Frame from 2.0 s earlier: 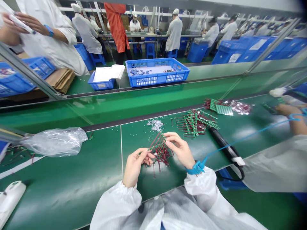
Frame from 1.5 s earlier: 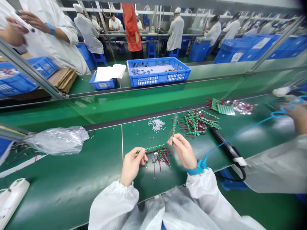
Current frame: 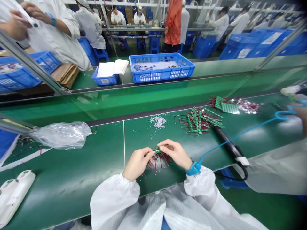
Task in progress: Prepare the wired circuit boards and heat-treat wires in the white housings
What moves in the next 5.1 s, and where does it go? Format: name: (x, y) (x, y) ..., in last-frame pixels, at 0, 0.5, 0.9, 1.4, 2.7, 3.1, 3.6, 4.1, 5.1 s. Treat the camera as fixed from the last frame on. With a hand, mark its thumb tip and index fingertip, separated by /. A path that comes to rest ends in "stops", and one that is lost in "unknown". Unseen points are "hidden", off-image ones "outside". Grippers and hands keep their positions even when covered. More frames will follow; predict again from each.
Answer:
left hand: (156, 151)/(155, 160) (156, 151)/(155, 162) (157, 152)/(157, 162) (157, 155)/(159, 147) (160, 154)/(161, 159) (158, 153)/(158, 160) (157, 153)/(158, 145) (157, 152)/(157, 159) (155, 149)/(155, 152)

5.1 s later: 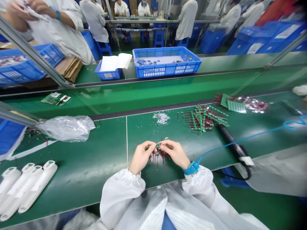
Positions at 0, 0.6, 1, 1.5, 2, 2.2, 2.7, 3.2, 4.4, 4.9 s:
left hand: (157, 144)/(158, 148) (158, 145)/(160, 148) (158, 146)/(160, 147) (159, 147)/(157, 141) (158, 145)/(158, 149) (158, 146)/(159, 149) (161, 146)/(162, 149) (160, 146)/(159, 147) (152, 150)/(151, 149) (157, 152)/(157, 149)
right hand: (160, 147)/(158, 146) (163, 144)/(161, 147) (166, 142)/(164, 143) (159, 147)/(157, 145) (161, 145)/(161, 146) (163, 144)/(163, 148) (162, 146)/(159, 143) (161, 145)/(162, 147) (176, 144)/(176, 138) (170, 145)/(178, 132)

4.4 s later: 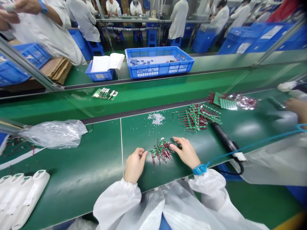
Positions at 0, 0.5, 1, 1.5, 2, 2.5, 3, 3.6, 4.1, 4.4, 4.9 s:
green circuit board strips with red wires: hidden hidden (198, 120) (209, 109) (164, 149) (154, 166) (154, 148) (152, 151) (152, 154) (152, 150) (154, 151)
left hand: (148, 152)/(147, 151) (153, 154)/(152, 150) (149, 150)/(149, 148) (147, 150)/(148, 148) (157, 152)/(159, 144) (140, 147)/(143, 146) (153, 151)/(155, 148) (150, 151)/(153, 152) (151, 153)/(153, 159) (153, 152)/(155, 153) (152, 150)/(153, 157)
right hand: (171, 145)/(172, 139) (166, 146)/(173, 132) (195, 122)/(198, 122) (208, 115)/(208, 117) (166, 148)/(168, 149) (161, 166)/(158, 167) (154, 152)/(155, 146) (156, 152)/(157, 149) (157, 151)/(157, 147) (156, 148)/(157, 149) (157, 147)/(158, 152)

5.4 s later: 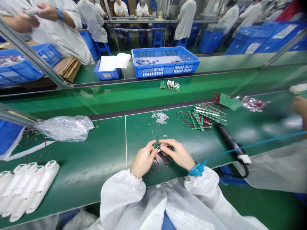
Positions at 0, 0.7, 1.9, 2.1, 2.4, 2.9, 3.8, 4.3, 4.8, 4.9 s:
left hand: (157, 149)/(158, 142) (156, 148)/(155, 158) (156, 146)/(156, 155) (156, 146)/(155, 155) (158, 147)/(158, 151) (158, 146)/(157, 149) stops

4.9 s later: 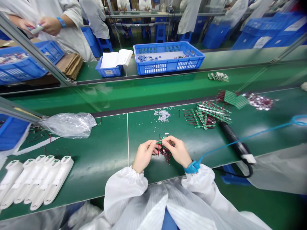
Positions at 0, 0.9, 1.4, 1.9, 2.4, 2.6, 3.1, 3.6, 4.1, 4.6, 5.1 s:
green circuit board strips with red wires: hidden hidden hidden hidden hidden hidden (200, 123) (183, 119) (157, 131) (158, 144) (159, 139)
left hand: (158, 141)/(160, 145) (154, 145)/(155, 143) (161, 148)/(161, 144) (157, 146)/(156, 144) (155, 146)/(154, 144) (156, 146)/(155, 144) (156, 145)/(155, 144) (162, 143)/(162, 135) (150, 138)/(152, 136) (154, 142)/(157, 142) (152, 140)/(154, 139)
right hand: (163, 141)/(162, 144) (193, 129)/(192, 129) (195, 118)/(198, 117) (195, 119)/(195, 120) (215, 111)/(214, 107) (217, 112)/(213, 111) (202, 129)/(203, 125) (178, 129)/(180, 130) (167, 137)/(162, 135) (157, 146)/(161, 143) (163, 139)/(164, 130)

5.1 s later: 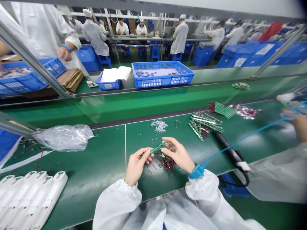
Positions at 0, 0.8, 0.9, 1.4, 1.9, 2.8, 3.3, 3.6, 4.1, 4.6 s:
green circuit board strips with red wires: (158, 149) (153, 145) (154, 146) (152, 154) (154, 154) (156, 157) (156, 155) stops
left hand: (151, 151)/(153, 150) (147, 149)/(147, 146) (147, 149)/(148, 147) (155, 154)/(155, 152) (156, 155)/(155, 163) (156, 154)/(157, 162) (158, 157)/(158, 148) (158, 155)/(156, 163) (158, 155)/(157, 164) (158, 155)/(157, 161)
right hand: (161, 149)/(162, 140) (159, 142)/(159, 138) (158, 143)/(158, 138) (155, 150)/(154, 149) (157, 152)/(157, 153) (166, 150)/(164, 151) (160, 154)/(158, 156) (161, 152)/(160, 154) (166, 150)/(163, 149) (162, 152)/(162, 156)

